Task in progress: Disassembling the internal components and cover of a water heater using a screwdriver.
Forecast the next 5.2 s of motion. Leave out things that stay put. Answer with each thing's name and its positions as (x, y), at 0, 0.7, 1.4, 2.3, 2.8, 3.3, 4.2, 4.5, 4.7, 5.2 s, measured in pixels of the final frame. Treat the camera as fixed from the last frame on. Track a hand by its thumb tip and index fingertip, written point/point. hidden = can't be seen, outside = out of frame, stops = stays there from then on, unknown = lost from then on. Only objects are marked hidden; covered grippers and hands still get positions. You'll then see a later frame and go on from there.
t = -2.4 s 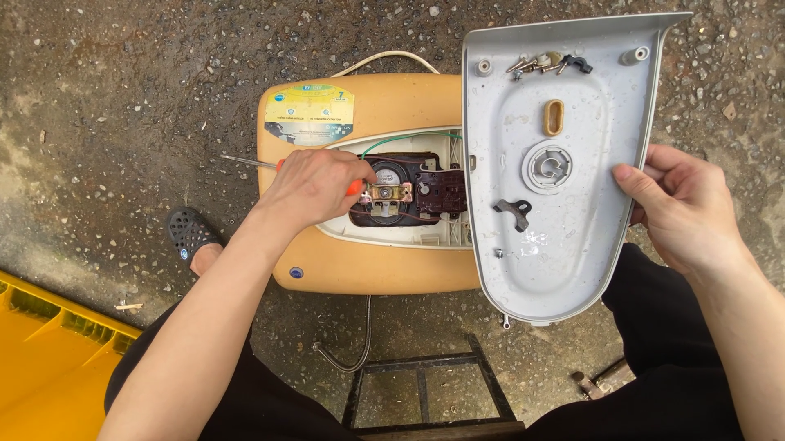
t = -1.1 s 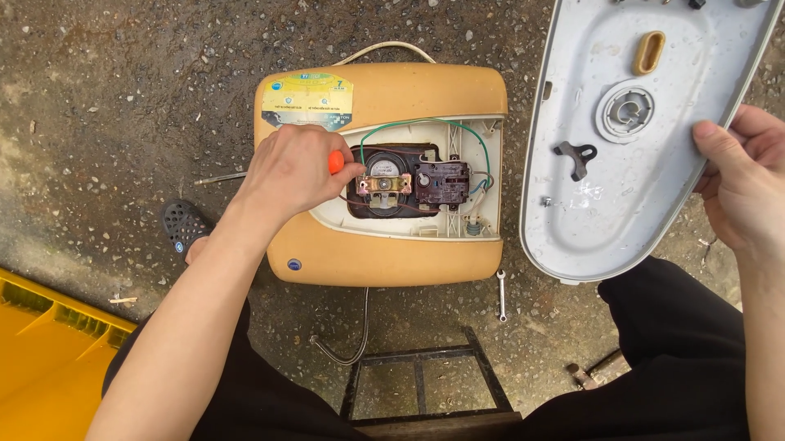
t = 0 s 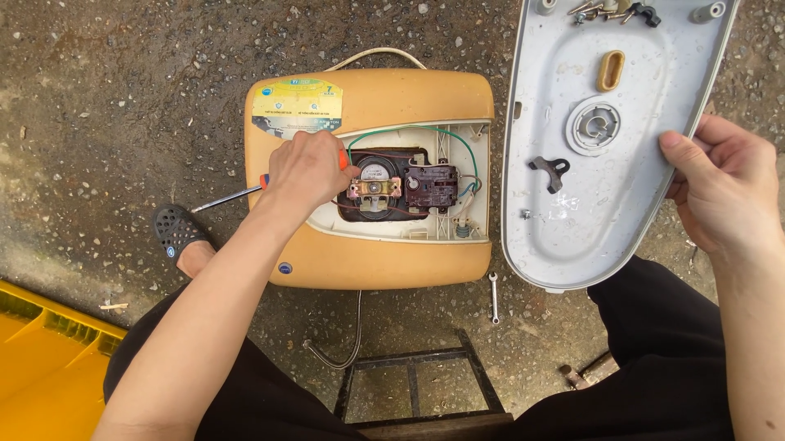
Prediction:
grey plastic heater cover: (596, 130) (604, 122) (603, 123) (471, 190) (422, 235) (404, 242) (507, 136) (573, 95) (609, 87) (639, 107)
orange-handled screwdriver: (267, 183) (328, 149) (273, 188) (323, 167) (251, 215) (259, 230) (266, 177) (298, 183) (304, 181) (318, 186)
small black plastic clip: (645, 13) (645, 13) (645, 13) (645, 13) (645, 13) (388, 147) (351, 162) (339, 167) (331, 171) hidden
left hand: (348, 174)/(331, 171) (349, 171)/(337, 170) (344, 175)/(343, 163) (358, 149)/(349, 137) (340, 192)/(367, 148) (355, 192)/(366, 159) (300, 170)/(300, 156) (319, 179)/(322, 173) (313, 182)/(329, 168) (327, 192)/(330, 185)
right hand: (673, 136)/(667, 119) (683, 131)/(675, 117) (682, 132)/(673, 116) (540, 178)/(532, 165) (485, 220)/(475, 206) (472, 229)/(461, 216) (581, 144)/(571, 124) (653, 105)/(647, 89) (686, 100)/(676, 85) (684, 131)/(676, 129)

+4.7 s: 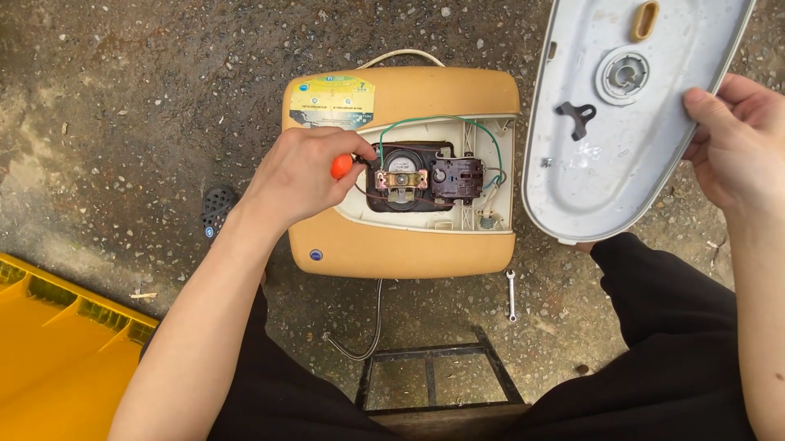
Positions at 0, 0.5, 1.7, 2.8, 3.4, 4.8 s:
grey plastic heater cover: (623, 86) (649, 110) (646, 106) (624, 99) (627, 68) (636, 67)
orange-handled screwdriver: (340, 167) (353, 172) (347, 178) (288, 201) (288, 200) (359, 186)
small black plastic clip: (363, 159) hidden (367, 176) (310, 191) (314, 187) (372, 181)
left hand: (348, 168)/(364, 155) (361, 178)/(364, 171) (354, 179)/(369, 163) (297, 201)/(307, 177) (299, 198)/(311, 172) (370, 191)/(367, 185)
right hand: (697, 95)/(687, 82) (694, 132)/(685, 130) (696, 123)/(688, 122) (707, 98)/(694, 92) (712, 62)/(699, 57) (718, 62)/(703, 58)

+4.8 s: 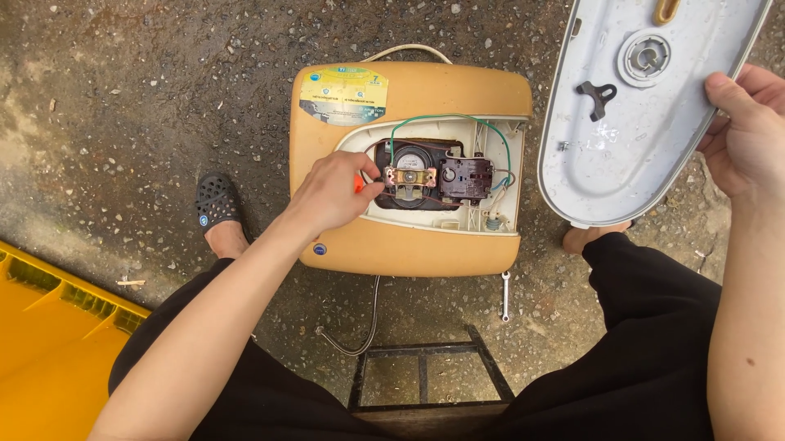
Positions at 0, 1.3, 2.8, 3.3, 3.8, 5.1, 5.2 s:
grey plastic heater cover: (639, 78) (655, 88) stops
orange-handled screwdriver: (357, 184) (275, 201) hidden hidden hidden hidden hidden
small black plastic clip: (368, 178) (376, 139) hidden hidden hidden hidden hidden
left hand: (369, 189)/(366, 183) (368, 144)/(367, 135) (382, 171)/(377, 169) (380, 167)/(376, 165) (379, 177)/(377, 175) (378, 189)/(373, 170) (380, 186)/(372, 165)
right hand: (719, 79)/(705, 74) (739, 91)/(723, 83) (744, 83)/(727, 79) stops

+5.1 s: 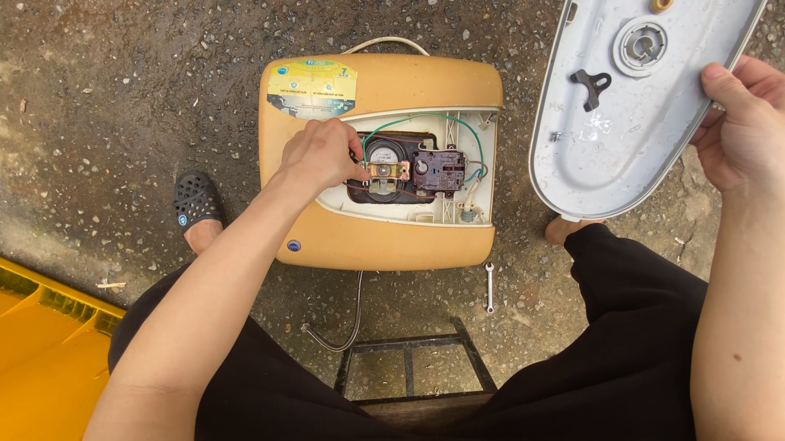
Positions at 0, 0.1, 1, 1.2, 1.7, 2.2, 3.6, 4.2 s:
left hand: (360, 182)/(354, 164) (362, 180)/(353, 158) (357, 156)/(353, 151) (355, 155)/(351, 156) (375, 146)/(369, 155) (375, 148)/(368, 158) (356, 153)/(355, 154) (354, 156)/(353, 153)

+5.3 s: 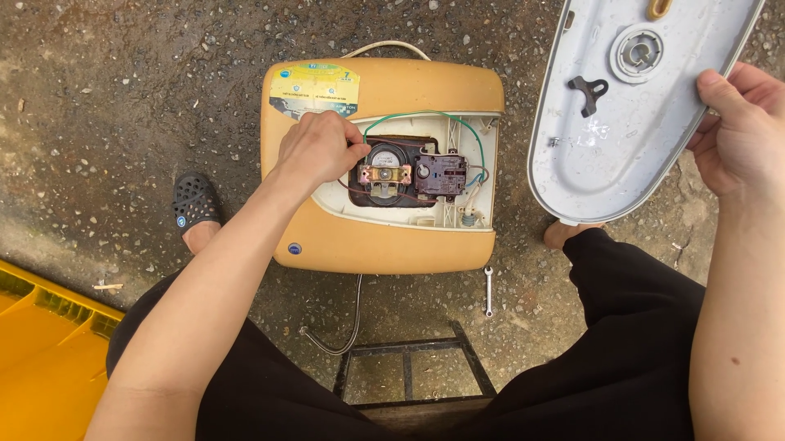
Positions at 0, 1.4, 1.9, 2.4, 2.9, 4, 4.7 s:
orange-handled screwdriver: hidden hidden (332, 153) (236, 196) hidden hidden hidden
left hand: (355, 150)/(354, 154) (360, 156)/(357, 158) (349, 166)/(366, 151) (343, 170)/(358, 154) (352, 158)/(351, 157) (354, 165)/(353, 164) (353, 165)/(351, 165)

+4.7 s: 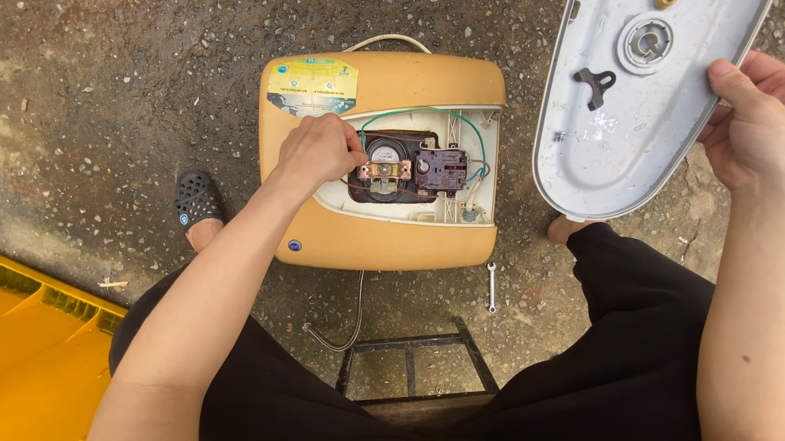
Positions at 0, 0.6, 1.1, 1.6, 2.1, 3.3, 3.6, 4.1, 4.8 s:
orange-handled screwdriver: hidden hidden (238, 214) (257, 174) (283, 171) (339, 147) (339, 146) (343, 149) (343, 158)
left hand: (356, 163)/(353, 163) (355, 164)/(351, 160) (354, 160)/(357, 152) (352, 157)/(360, 154) (331, 159)/(361, 157) (345, 167)/(360, 157) (346, 165)/(359, 154) (361, 172)/(352, 165) (351, 176)/(362, 173)

